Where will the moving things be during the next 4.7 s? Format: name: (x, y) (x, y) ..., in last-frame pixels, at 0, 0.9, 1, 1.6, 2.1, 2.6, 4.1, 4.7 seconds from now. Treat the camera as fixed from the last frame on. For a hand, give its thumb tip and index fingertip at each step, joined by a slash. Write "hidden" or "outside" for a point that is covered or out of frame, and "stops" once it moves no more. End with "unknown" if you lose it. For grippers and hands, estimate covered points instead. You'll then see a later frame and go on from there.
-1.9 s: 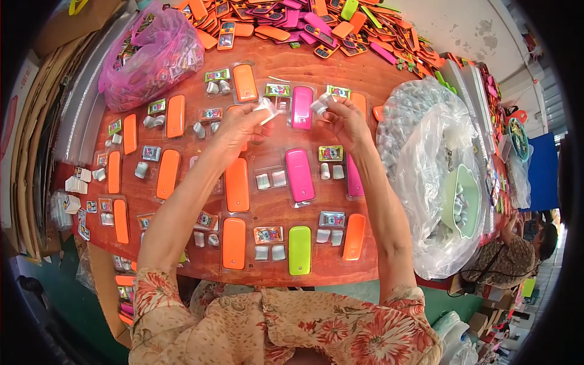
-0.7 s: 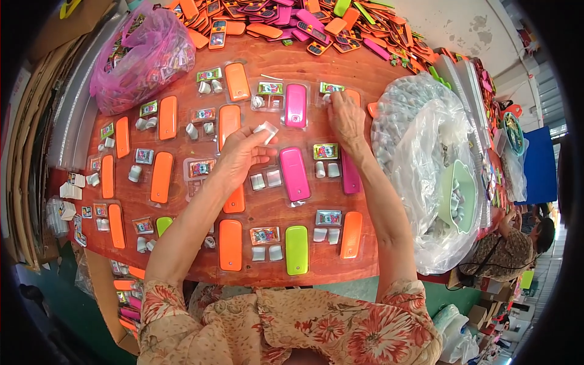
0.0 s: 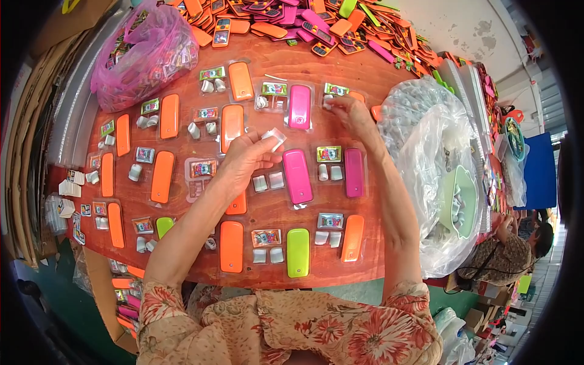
silver wrapped packet: (274, 139) (282, 127) (280, 127) (278, 113) (279, 102) (280, 104) hidden hidden
silver wrapped packet: (328, 101) hidden hidden (350, 100) stops
left hand: (274, 138)/(277, 143) (284, 125)/(286, 123) (284, 124)/(285, 121) (282, 122)/(280, 113) (253, 105)/(257, 93) (254, 108)/(258, 101) (251, 113)/(254, 104) (253, 115)/(258, 108)
right hand: (334, 109)/(329, 103) (341, 99)/(343, 90) (334, 100)/(335, 92) (288, 122)/(290, 118) (282, 100)/(292, 106) (285, 103)/(291, 102) (273, 103)/(275, 101) (273, 107)/(271, 106)

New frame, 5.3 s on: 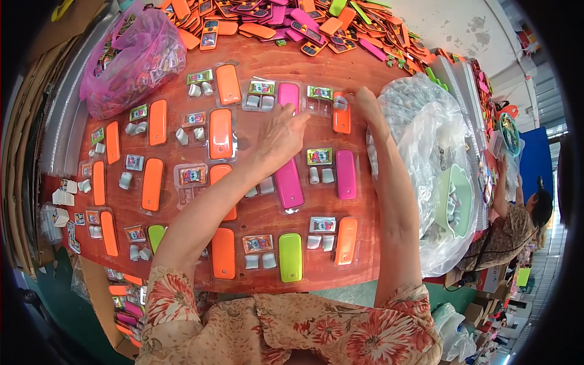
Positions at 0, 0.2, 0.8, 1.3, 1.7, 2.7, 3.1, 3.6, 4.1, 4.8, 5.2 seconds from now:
silver wrapped packet: (340, 102) (340, 102) (335, 111) (320, 94) (317, 106) stops
left hand: (304, 125)/(305, 120) (311, 125)/(312, 119) (325, 114)/(325, 109) (313, 95)/(314, 91) (310, 114)/(308, 113) (297, 103)/(303, 94) (200, 122)/(201, 111) (182, 139)/(181, 132) (173, 138)/(170, 131) (182, 136)/(182, 129) (178, 139)/(177, 131)
right hand: (350, 95)/(349, 93) (344, 97)/(340, 95) (339, 109)/(336, 100) (327, 99)/(327, 92) (330, 116)/(325, 110) (323, 142)/(323, 136) (318, 170)/(317, 166) (251, 142)/(261, 138) (217, 126)/(219, 120) (206, 126)/(213, 120) (203, 130)/(199, 122)

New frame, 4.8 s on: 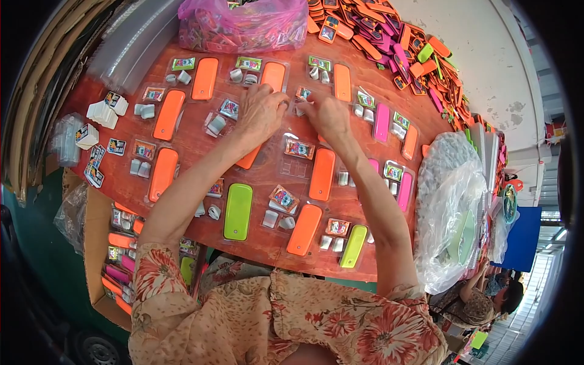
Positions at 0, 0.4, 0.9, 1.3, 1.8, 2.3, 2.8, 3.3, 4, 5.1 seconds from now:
left hand: (284, 106)/(284, 100) (279, 107)/(279, 99) (290, 109)/(291, 105) (292, 114)/(290, 114) (295, 106)/(294, 103) (299, 81)/(299, 72) (300, 71)/(301, 66) (306, 70)/(306, 66) (306, 70)/(308, 71) (314, 94)/(308, 90)
right hand: (305, 107)/(312, 105) (304, 110)/(305, 102) (318, 109)/(318, 104) (309, 114)/(309, 115) (325, 73)/(333, 73) (332, 81)/(331, 75) (327, 81)/(327, 74) (309, 91)/(310, 85) (312, 89)/(315, 83) (323, 91)/(327, 85)

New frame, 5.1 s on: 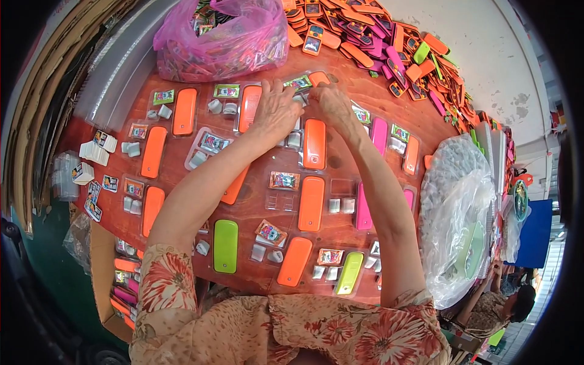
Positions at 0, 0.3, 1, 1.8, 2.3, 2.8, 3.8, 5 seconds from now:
blister tray with orange toy phone and green packet: (309, 89) (315, 95) (319, 103) stops
left hand: (302, 113)/(295, 109) (299, 107)/(296, 104) (214, 105)/(214, 100) (196, 106)/(194, 100) (188, 109)/(188, 102) (225, 110)/(228, 108) (124, 122)/(126, 118) (122, 160)/(122, 155)
right hand: (311, 108)/(315, 102) (315, 105)/(316, 102) (242, 108)/(246, 102) (227, 107)/(225, 97) (227, 104)/(228, 98) (250, 107)/(249, 102) (188, 106)/(179, 97) (175, 109)/(179, 100)

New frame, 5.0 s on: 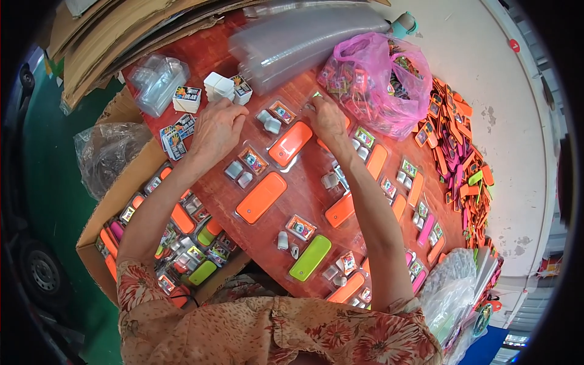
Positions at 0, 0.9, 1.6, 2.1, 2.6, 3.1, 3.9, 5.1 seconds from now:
left hand: (242, 119)/(243, 114) (243, 126)/(254, 116) (252, 126)/(264, 116) (250, 126)/(267, 114) (258, 124)/(264, 119) (265, 115)/(269, 111) (231, 180)/(237, 167) (224, 178)/(231, 169)
right hand: (308, 111)/(313, 106) (304, 115)/(306, 110) (282, 131)/(287, 126) (281, 122)/(288, 121) (285, 130)/(288, 126) (290, 129)/(288, 124) (259, 182)/(256, 176) (289, 228)/(298, 221)

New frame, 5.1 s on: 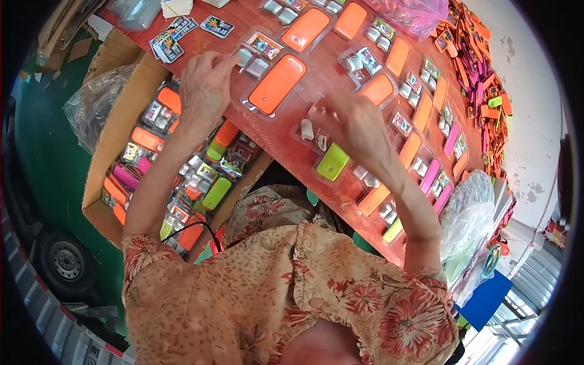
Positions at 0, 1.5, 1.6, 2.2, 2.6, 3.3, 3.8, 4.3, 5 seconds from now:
blister tray with orange toy phone and blue packet: hidden (418, 229) (418, 229) (418, 229) (418, 229) (418, 229) (407, 218) (404, 220) (400, 213)
left hand: (233, 72)/(240, 61) (284, 136)/(293, 122) (283, 134)/(293, 121) (338, 178)/(355, 170) (339, 175)/(355, 169) (339, 170)/(351, 161) (359, 197)/(373, 188) (372, 211)/(382, 203) (381, 195)/(393, 188)
right hand: (315, 119)/(325, 110) (304, 146)/(305, 134) (313, 144)/(312, 130) (365, 180)/(368, 173) (364, 175)/(364, 172) (351, 171)/(352, 169) (418, 221)/(426, 223) (419, 226)/(416, 224) (416, 215)/(413, 211)

